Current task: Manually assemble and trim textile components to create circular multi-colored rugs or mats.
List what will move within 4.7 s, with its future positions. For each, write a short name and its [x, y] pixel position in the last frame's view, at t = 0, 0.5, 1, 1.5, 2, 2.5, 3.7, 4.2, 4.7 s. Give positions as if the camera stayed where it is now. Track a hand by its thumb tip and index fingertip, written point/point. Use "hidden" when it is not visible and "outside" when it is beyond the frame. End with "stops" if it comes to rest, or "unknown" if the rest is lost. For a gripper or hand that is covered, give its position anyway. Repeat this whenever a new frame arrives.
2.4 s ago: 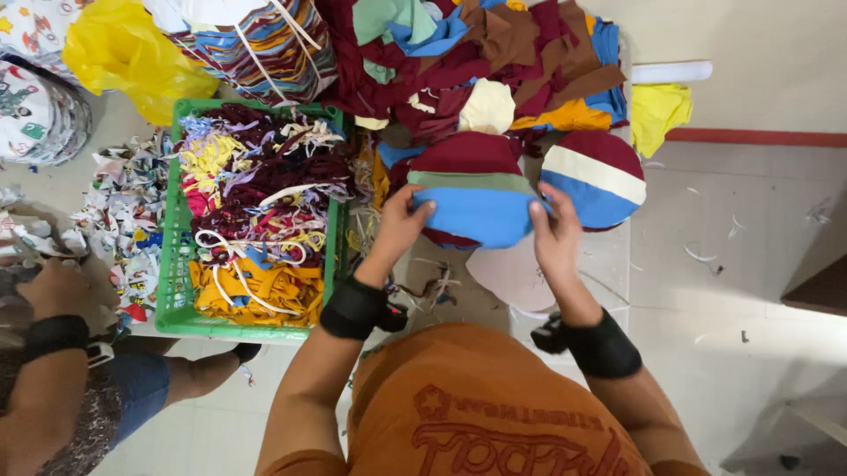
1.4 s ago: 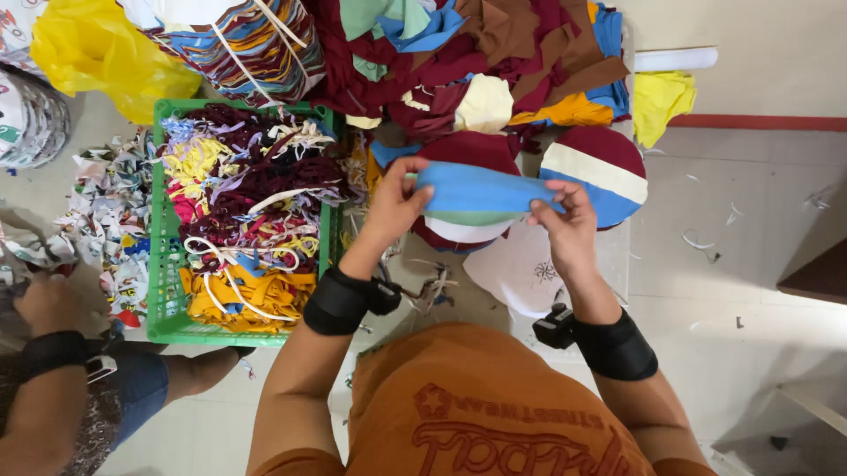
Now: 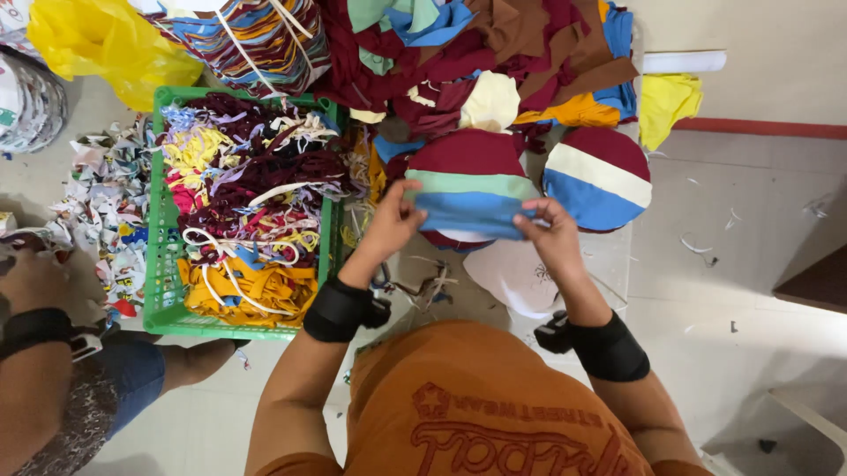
left hand: [424, 215]/[419, 186] [421, 236]/[418, 207] [422, 209]/[412, 194] [417, 208]/[415, 190] [476, 213]/[469, 163] [474, 218]/[462, 160] [309, 185]/[288, 148] [278, 225]/[238, 178] [327, 213]/[297, 166]
right hand: [517, 218]/[524, 206] [507, 240]/[516, 205] [510, 240]/[538, 195] [478, 239]/[493, 190] [469, 235]/[484, 164] [466, 238]/[480, 161] [374, 256]/[370, 219] [365, 237]/[366, 211] [406, 261]/[409, 236]

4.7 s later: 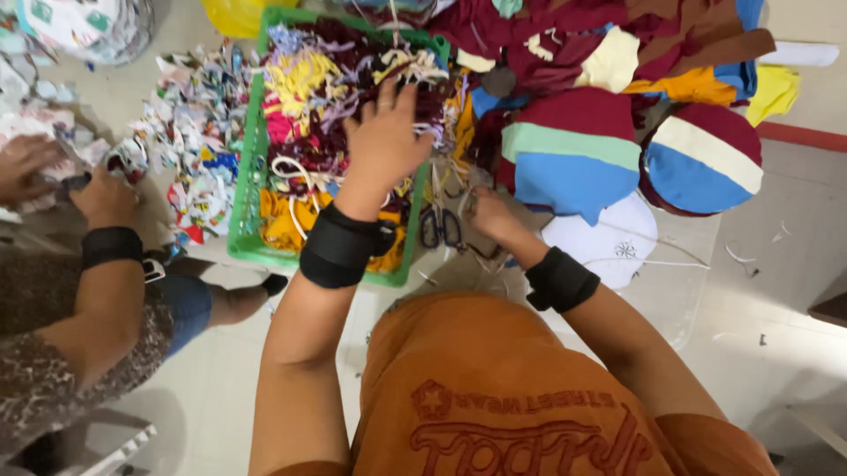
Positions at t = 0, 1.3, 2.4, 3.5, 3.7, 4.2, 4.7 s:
maroon, yellow and lilac scrap bundle: [404, 99] [405, 118] [406, 115] [483, 60] [540, 50] [504, 74] [506, 62]
left hand: [430, 138]/[406, 84] [404, 157]/[398, 131] [405, 132]/[400, 125] [400, 105]/[399, 83] [365, 120]/[351, 95] [389, 129]/[378, 64] [455, 145]/[448, 122]
right hand: [467, 213]/[473, 188] [408, 163]/[414, 93] [399, 140]/[391, 96] [477, 71]/[486, 45] [534, 55]/[548, 24] [505, 74]/[512, 52] [501, 66]/[507, 40]

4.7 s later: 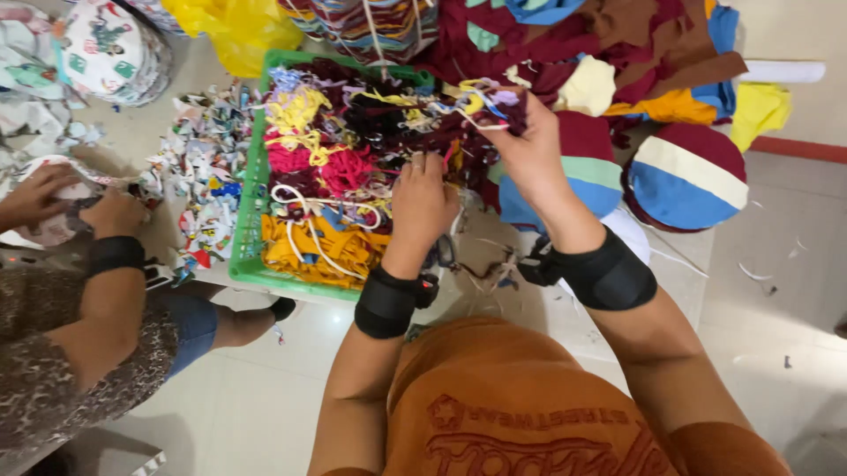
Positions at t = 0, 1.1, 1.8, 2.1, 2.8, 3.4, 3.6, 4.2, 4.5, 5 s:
maroon, yellow and lilac scrap bundle: [487, 116] [494, 113] [503, 115] [501, 108] [503, 84] [505, 87] [509, 89] [520, 87] [522, 91] [530, 93]
blue-handled scissors: [446, 249] [425, 236] [426, 237] [431, 233] [436, 222] [436, 185] [443, 177] [440, 181] [445, 166] [443, 155]
left hand: [445, 188]/[438, 168] [445, 270]/[411, 245] [435, 256]/[414, 249] [442, 252]/[426, 260] [472, 254]/[459, 243] [463, 217]/[466, 190] [468, 202]/[471, 191] [468, 222]/[475, 186] [466, 193]/[477, 188] [455, 177]/[473, 175]
right hand: [480, 121]/[484, 99] [489, 123]/[490, 89] [493, 129]/[497, 98] [493, 119]/[494, 86] [497, 87]/[501, 61] [500, 91]/[505, 63] [503, 96]/[507, 68] [518, 91]/[519, 60] [522, 94]/[528, 62] [527, 99]/[529, 63]

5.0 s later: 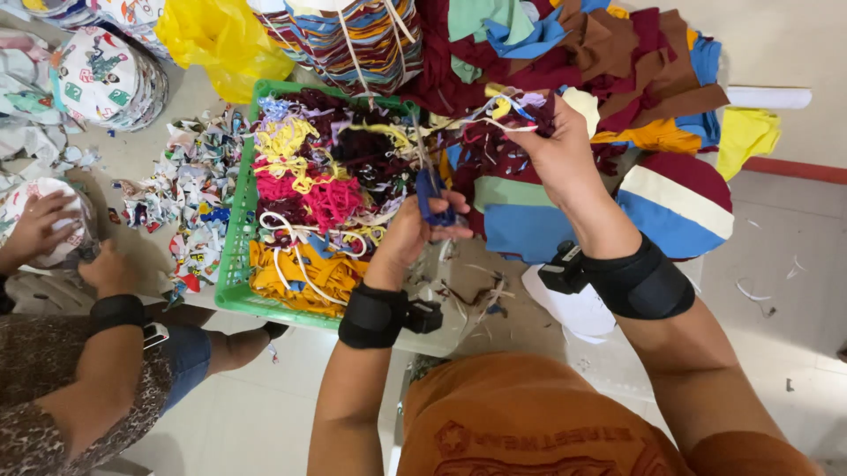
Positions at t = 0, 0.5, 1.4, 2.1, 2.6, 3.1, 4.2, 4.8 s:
maroon, yellow and lilac scrap bundle: [510, 124] [525, 120] [559, 184] [537, 209] [533, 205] [548, 206] [557, 203] [542, 201]
blue-handled scissors: [427, 182] [441, 199] [441, 237] [434, 249] [440, 260] hidden hidden hidden
left hand: [440, 204]/[458, 201] [451, 227]/[473, 214] [448, 263]/[439, 265] [446, 264]/[421, 266] [440, 267]/[427, 267] [525, 215]/[523, 204] [532, 219]/[547, 193] [518, 221]/[515, 202]
right hand: [506, 130]/[507, 96] [520, 128]/[526, 99] [562, 196]/[565, 169] [550, 213]/[555, 183] [555, 223]/[552, 184] [563, 211]/[571, 185] [563, 218]/[585, 195] [544, 225]/[554, 189]

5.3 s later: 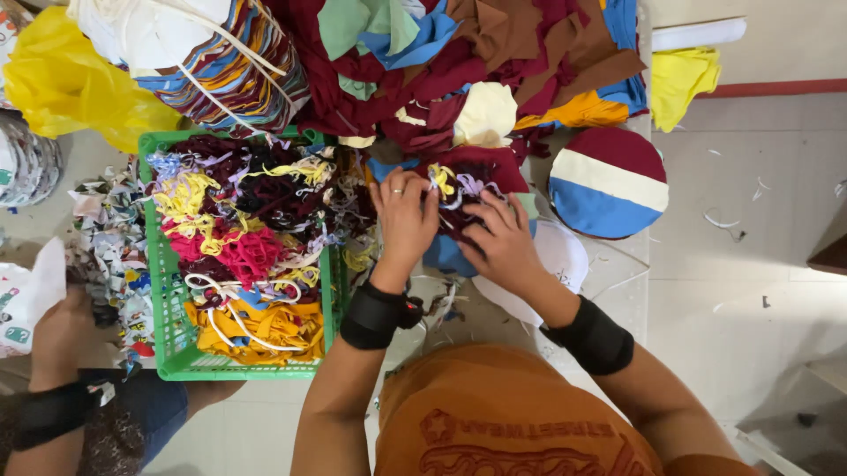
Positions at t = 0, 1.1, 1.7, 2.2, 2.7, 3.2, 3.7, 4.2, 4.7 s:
maroon, yellow and lilac scrap bundle: [459, 196] [480, 203] [468, 197] [478, 201] [459, 206] [451, 223] stops
left hand: [434, 191]/[426, 187] [481, 234]/[484, 188] [448, 192]/[433, 172] [453, 199]/[454, 177] [446, 225]/[438, 186] [403, 233]/[399, 213] [386, 266]/[360, 246] [388, 257]/[378, 242] [398, 247]/[372, 225]
right hand: [461, 247]/[468, 236] [510, 214]/[519, 207] [479, 189]/[500, 157] [507, 189]/[509, 170] [479, 228]/[491, 187] [450, 262]/[451, 230] [449, 318]/[447, 279] [442, 290]/[443, 283] [442, 297]/[427, 268]

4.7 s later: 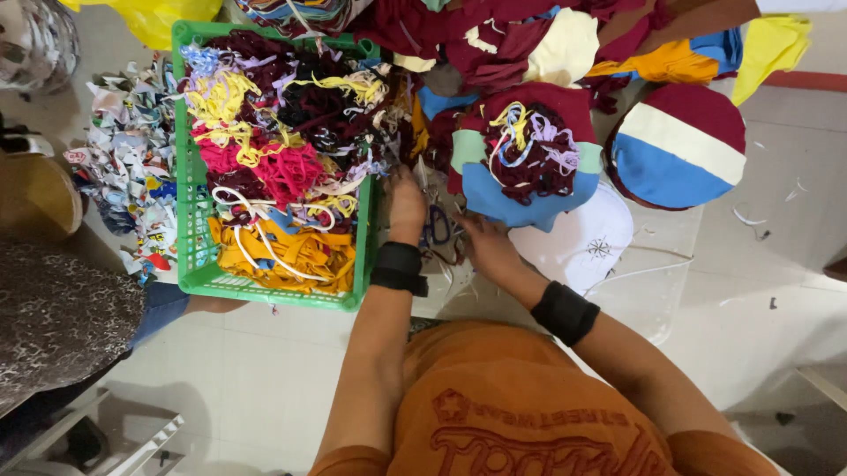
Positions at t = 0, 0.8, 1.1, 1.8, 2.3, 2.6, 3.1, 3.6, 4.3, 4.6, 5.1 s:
dark maroon and white trimmings bundle: [453, 245] [444, 236] [439, 225] [446, 227] [451, 232] [463, 238] [600, 175] [633, 164] [607, 112] [624, 100] [627, 95]
left hand: [425, 191]/[402, 163] [437, 193]/[434, 171] [425, 151]/[400, 111] [423, 201]/[416, 184] [434, 225]/[437, 202] [418, 224]/[423, 195] [407, 167]/[401, 126] [514, 197]/[513, 191] [549, 119]/[543, 100] [531, 126]/[529, 106] [552, 165]/[555, 98]
right hand: [468, 246]/[457, 215] [449, 239]/[445, 222] [448, 245]/[444, 231] [444, 237]/[446, 213] [454, 237]/[449, 214] [481, 249]/[472, 225] [574, 172]/[580, 147] [587, 171]/[603, 132] [568, 134]/[579, 114] [581, 148]/[599, 110] [576, 139]/[588, 108]

